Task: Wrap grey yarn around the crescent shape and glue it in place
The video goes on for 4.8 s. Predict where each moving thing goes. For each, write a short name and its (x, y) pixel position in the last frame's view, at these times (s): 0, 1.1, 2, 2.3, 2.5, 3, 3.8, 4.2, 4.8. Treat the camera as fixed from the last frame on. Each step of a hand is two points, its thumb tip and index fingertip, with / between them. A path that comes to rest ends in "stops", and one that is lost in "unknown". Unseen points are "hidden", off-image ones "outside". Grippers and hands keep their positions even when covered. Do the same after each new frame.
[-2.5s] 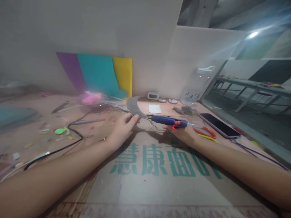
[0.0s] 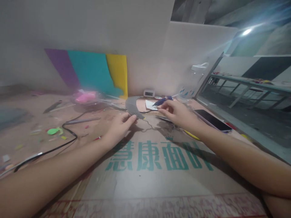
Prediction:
grey yarn-wrapped crescent: (131, 106) (137, 110) (139, 113) (139, 114) (138, 113) (137, 114) (139, 110) (140, 112) (141, 113)
left hand: (136, 116)/(134, 123) (140, 121)/(137, 128) (141, 121)/(139, 129) (142, 121)/(139, 129) (142, 121)/(139, 129) (141, 121)/(139, 128) (141, 122)/(137, 130) (143, 124)/(138, 131) (144, 124)/(140, 132)
right hand: (159, 111)/(162, 111) (152, 123)/(152, 125) (151, 124)/(151, 126) (155, 122)/(149, 120) (158, 119)/(156, 117) (152, 127)/(153, 129) (154, 120)/(155, 120) (152, 125)/(151, 125) (151, 127)/(150, 129)

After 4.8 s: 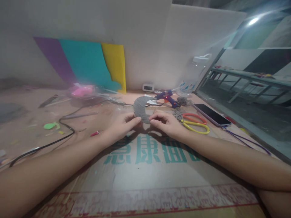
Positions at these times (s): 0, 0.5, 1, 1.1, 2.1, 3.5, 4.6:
right hand: (150, 121)/(149, 123) (151, 119)/(150, 124) (149, 123)/(150, 125) (149, 123)/(150, 126) (149, 123)/(151, 126) (151, 119)/(149, 121) (156, 115)/(158, 121)

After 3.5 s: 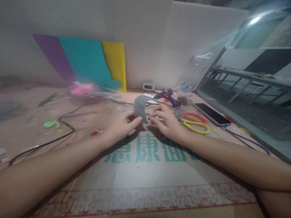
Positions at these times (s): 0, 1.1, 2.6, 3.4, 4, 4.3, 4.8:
right hand: (151, 118)/(149, 120) (156, 114)/(158, 120) (148, 123)/(150, 126) (154, 113)/(157, 119) (153, 116)/(151, 117) (152, 117)/(150, 117) (151, 120)/(148, 118)

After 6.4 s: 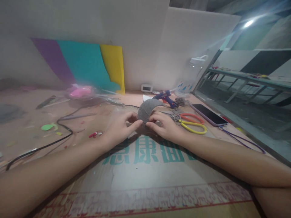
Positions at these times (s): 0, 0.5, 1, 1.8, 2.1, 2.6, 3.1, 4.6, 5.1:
grey yarn-wrapped crescent: (145, 108) (153, 110) (154, 111) (151, 108) (152, 106) (151, 108) (149, 109) (134, 133) (135, 134)
left hand: (141, 121)/(138, 124) (142, 124)/(141, 123) (141, 125)/(140, 126) (139, 120)/(140, 124) (137, 121)/(139, 121) (138, 119)/(142, 116) (140, 125)/(147, 119) (143, 119)/(138, 119) (143, 119)/(138, 119)

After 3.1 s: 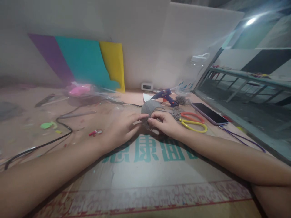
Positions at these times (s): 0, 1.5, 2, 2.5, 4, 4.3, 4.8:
grey yarn-wrapped crescent: (149, 108) (134, 132) (135, 133) (134, 133) (130, 133) (130, 131) (129, 129)
blue hot glue gun: (163, 95) (163, 95) (163, 95) (163, 95) (163, 106) (161, 107) (161, 109)
left hand: (141, 123)/(147, 117) (143, 117)/(138, 117) (143, 118)/(139, 117) (142, 118)/(138, 118) (135, 116)/(133, 117) (134, 114)/(132, 115) (132, 112)/(131, 112)

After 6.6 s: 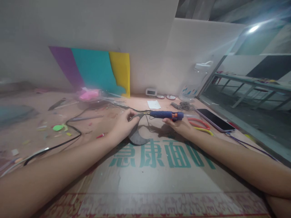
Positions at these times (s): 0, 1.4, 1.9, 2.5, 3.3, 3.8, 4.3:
grey yarn-wrapped crescent: (135, 134) (137, 136) (132, 137) (133, 142) (137, 144) (136, 150) (135, 156)
blue hot glue gun: (165, 115) (170, 101) stops
left hand: (139, 117)/(137, 118) (143, 120)/(140, 121) (141, 119)/(140, 119) (147, 122)/(145, 122) (147, 124)/(144, 124) (150, 128)/(147, 131) (153, 135)/(154, 137)
right hand: (161, 118)/(165, 119) (173, 105)/(171, 103) (185, 94)/(188, 99) (150, 134)/(149, 130) (153, 128)/(151, 128) (155, 132)/(153, 132) (156, 126)/(153, 128)

